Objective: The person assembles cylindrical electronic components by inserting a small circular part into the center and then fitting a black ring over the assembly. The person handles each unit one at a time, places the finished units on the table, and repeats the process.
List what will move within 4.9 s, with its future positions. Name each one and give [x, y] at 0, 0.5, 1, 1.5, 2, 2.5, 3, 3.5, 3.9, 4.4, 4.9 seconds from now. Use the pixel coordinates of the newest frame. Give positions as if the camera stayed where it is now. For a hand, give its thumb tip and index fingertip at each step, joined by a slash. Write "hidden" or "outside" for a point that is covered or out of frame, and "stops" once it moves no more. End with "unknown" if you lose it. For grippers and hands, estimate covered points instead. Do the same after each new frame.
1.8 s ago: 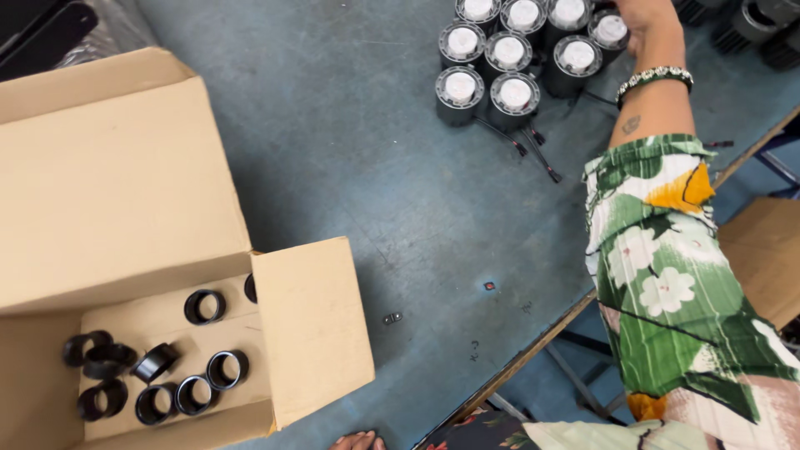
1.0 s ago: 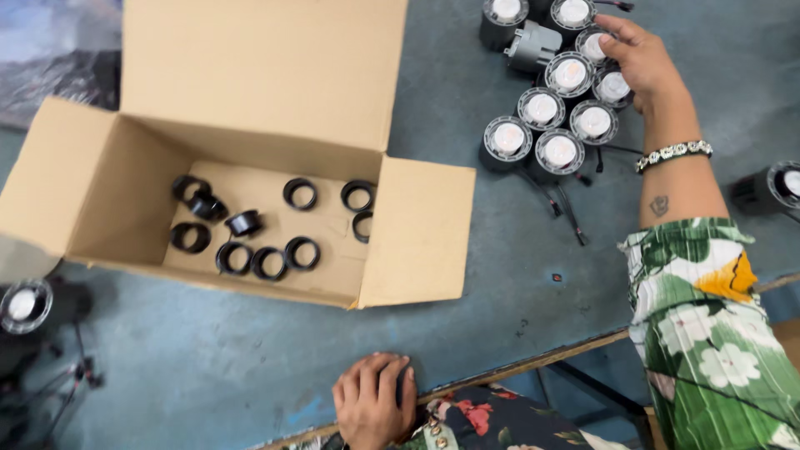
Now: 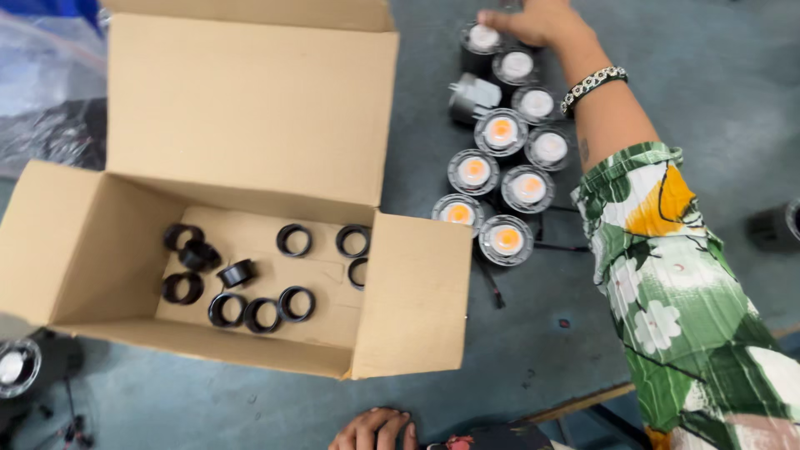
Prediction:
black plastic ring: [294, 240] [294, 240] [294, 240] [294, 240] [228, 289] [343, 374] [333, 380] [328, 394] [318, 443] [326, 434] [330, 435]
gray cylindrical LED unit with wire: [528, 191] [528, 191] [528, 191] [528, 191] [528, 191] [528, 191] [450, 211] [442, 334] outside outside outside
left hand: [407, 418]/[402, 413] [404, 422]/[394, 411] [396, 421]/[383, 411] [402, 422]/[390, 414] [361, 423]/[354, 395] [336, 386]/[336, 356] [325, 395]/[320, 365] [331, 414]/[314, 379] outside/[302, 428] [344, 449]/[305, 423] [347, 444]/[312, 420]
right hand: [485, 19]/outside [399, 97]/[413, 74] [357, 127]/[351, 101] [275, 280]/[244, 267] [241, 308]/[212, 276] [391, 357]/[377, 325] [443, 215]/[473, 178] [449, 320]/[472, 276] [357, 422]/[337, 392] stops

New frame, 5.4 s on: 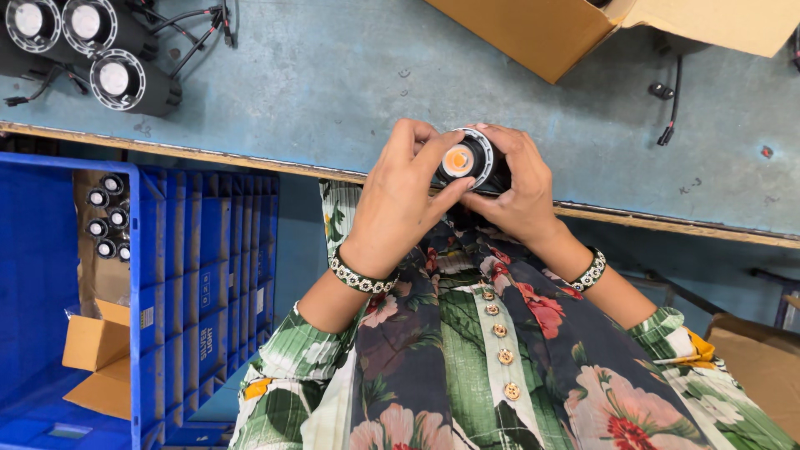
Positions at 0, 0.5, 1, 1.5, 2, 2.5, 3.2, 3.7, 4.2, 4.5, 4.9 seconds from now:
black plastic ring: [459, 160] [457, 156] [455, 155] [452, 154] [454, 152] [452, 150] [449, 155] [455, 148] [436, 151] [435, 157] [428, 161]
gray cylindrical LED unit with wire: [476, 162] [471, 158] [471, 159] [469, 157] [468, 155] [470, 154] [465, 156] [463, 151] [443, 161] [436, 171] [431, 171]
left hand: [465, 184]/[458, 131] [478, 185]/[450, 122] [467, 177]/[457, 127] [462, 184]/[460, 119] [459, 178]/[451, 126] [458, 172]/[453, 122] [456, 183]/[443, 128] [461, 176]/[421, 113] [450, 171]/[420, 137] [428, 193]/[412, 132] [431, 183]/[421, 141]
right hand: [458, 183]/[482, 129] [457, 182]/[480, 126] [455, 179]/[481, 124] [454, 178]/[481, 124] [452, 177]/[483, 121] [449, 179]/[482, 120] [451, 177]/[480, 125] [454, 173]/[481, 121] [445, 180]/[459, 120] [443, 180]/[452, 116] [437, 180]/[448, 120]

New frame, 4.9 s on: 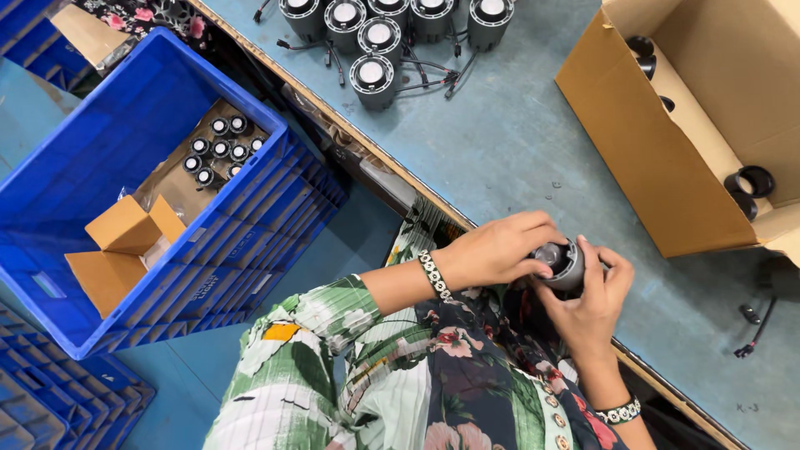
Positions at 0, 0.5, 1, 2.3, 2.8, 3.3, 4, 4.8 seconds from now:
black plastic ring: [549, 257] [546, 255] [550, 249] [556, 256] [554, 250] [561, 242] [586, 253] [582, 299]
gray cylindrical LED unit with wire: [561, 266] [560, 265] [560, 262] [570, 265] [564, 260] [567, 253] [572, 252] [561, 290]
left hand: [550, 275]/[560, 241] [551, 275]/[552, 239] [557, 268]/[553, 235] [552, 276]/[573, 241] [560, 267]/[562, 234] [568, 256]/[569, 222] [530, 236]/[548, 212] [554, 254]/[561, 281]
right hand: [537, 276]/[584, 239] [537, 277]/[575, 241] [536, 271]/[580, 238] [539, 277]/[578, 242] [541, 272]/[581, 241] [541, 263]/[583, 234] [544, 278]/[570, 224] [568, 306]/[606, 295]

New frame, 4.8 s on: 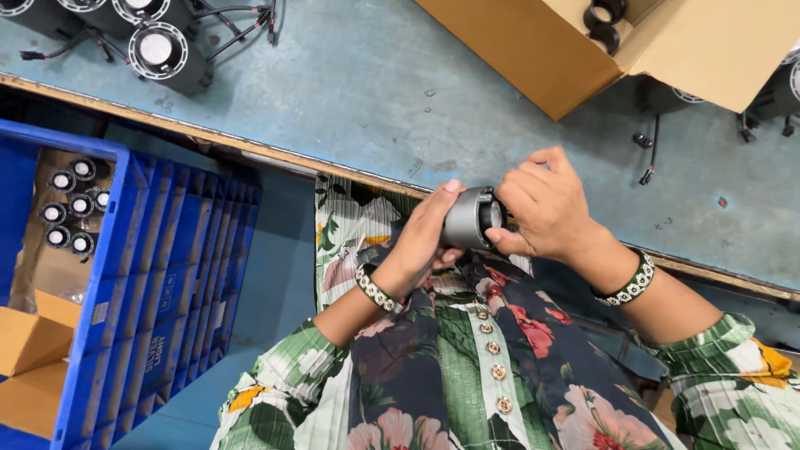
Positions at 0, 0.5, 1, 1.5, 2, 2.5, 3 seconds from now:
black plastic ring: [492, 217] [492, 224] [496, 215] [498, 222] [497, 211] [503, 206] [504, 200]
gray cylindrical LED unit with wire: [470, 217] [467, 227] [472, 218] [473, 224] [474, 214] [473, 208] [476, 198]
left hand: [449, 184]/[470, 206] [458, 183]/[469, 221] [455, 182]/[468, 201] [467, 181]/[472, 225] [463, 175]/[478, 217] [449, 184]/[463, 181] [451, 165]/[472, 178]
right hand: [480, 232]/[513, 203] [480, 244]/[504, 200] [486, 236]/[508, 193] [488, 247]/[512, 200] [486, 233]/[514, 191] [490, 211]/[509, 198] [487, 206]/[510, 193]

